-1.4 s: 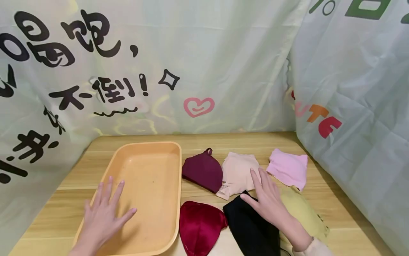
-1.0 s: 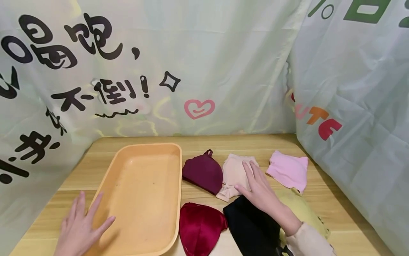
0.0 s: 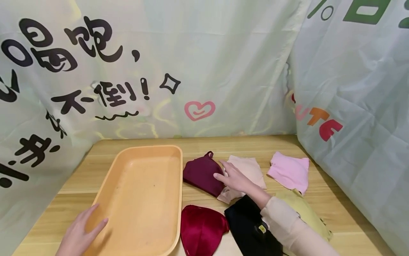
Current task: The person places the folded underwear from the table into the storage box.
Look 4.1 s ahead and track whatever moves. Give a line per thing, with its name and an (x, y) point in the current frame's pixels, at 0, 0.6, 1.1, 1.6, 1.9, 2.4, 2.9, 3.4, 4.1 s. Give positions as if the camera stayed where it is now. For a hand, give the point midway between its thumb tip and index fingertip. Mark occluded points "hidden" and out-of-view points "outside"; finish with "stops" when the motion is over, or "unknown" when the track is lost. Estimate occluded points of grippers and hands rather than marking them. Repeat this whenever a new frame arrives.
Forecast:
dark purple folded bra: (204, 175) (204, 175) (204, 175) (203, 174) (204, 174) (204, 172) (208, 167) (202, 157) (176, 163)
left hand: (104, 213) (108, 200) (110, 195) (112, 195) (113, 195) (111, 196) (111, 196) (111, 197) (114, 195)
right hand: (220, 167) (217, 165) (216, 166) (216, 165) (215, 165) (217, 161) (218, 155) (215, 145) (186, 150)

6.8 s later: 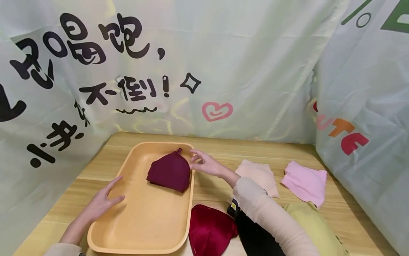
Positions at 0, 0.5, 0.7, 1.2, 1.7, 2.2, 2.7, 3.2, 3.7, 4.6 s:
red satin folded bra: (211, 230) (211, 230) (211, 230) (211, 230) (211, 230) (211, 230) (210, 230) (211, 228) (212, 226) (217, 212)
right hand: (192, 159) (204, 166) (209, 169) (216, 186) (220, 206) (220, 214) (218, 212) (216, 211) (215, 212) (223, 195)

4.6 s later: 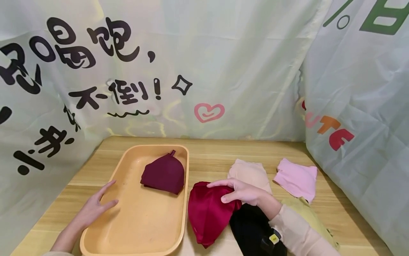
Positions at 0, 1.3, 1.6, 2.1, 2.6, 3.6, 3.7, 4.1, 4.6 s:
red satin folded bra: (211, 211) (178, 199) (177, 207) (167, 216) (163, 217) (156, 224) stops
right hand: (216, 194) (182, 186) (176, 197) (164, 210) (164, 209) (166, 209) (168, 205) (177, 195) (191, 187)

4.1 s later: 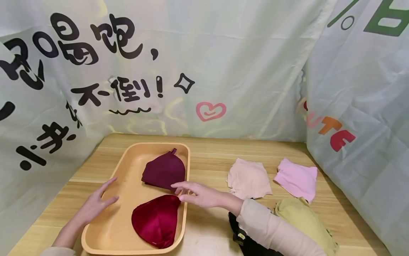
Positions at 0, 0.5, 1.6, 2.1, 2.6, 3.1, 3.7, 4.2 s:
right hand: (178, 193) (193, 185) (225, 176) (241, 172) (256, 169) (268, 170) (264, 174) (267, 172)

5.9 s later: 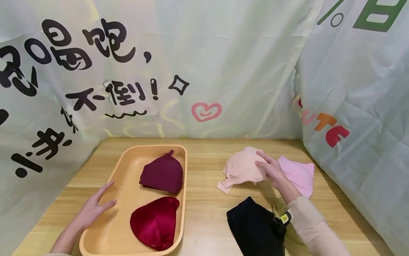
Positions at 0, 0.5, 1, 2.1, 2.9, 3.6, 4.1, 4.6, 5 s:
pale peach folded bra: (245, 166) (238, 160) (230, 159) (215, 156) (198, 154) (185, 151) (175, 154) (164, 153) (160, 164)
right hand: (260, 157) (254, 153) (247, 153) (232, 150) (213, 148) (199, 147) (189, 149) (176, 147) (172, 159)

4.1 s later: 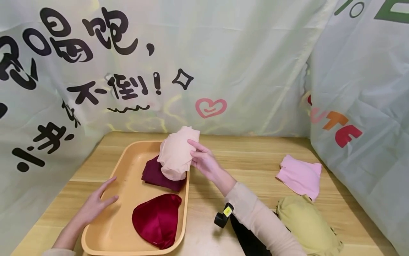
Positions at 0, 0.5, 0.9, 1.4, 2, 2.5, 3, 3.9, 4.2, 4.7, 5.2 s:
pale peach folded bra: (178, 152) (166, 150) (163, 161) (163, 165) stops
right hand: (192, 147) (179, 145) (175, 157) (177, 158) (194, 162) (199, 170) (214, 173) (230, 184) (235, 191) (245, 196) (255, 205)

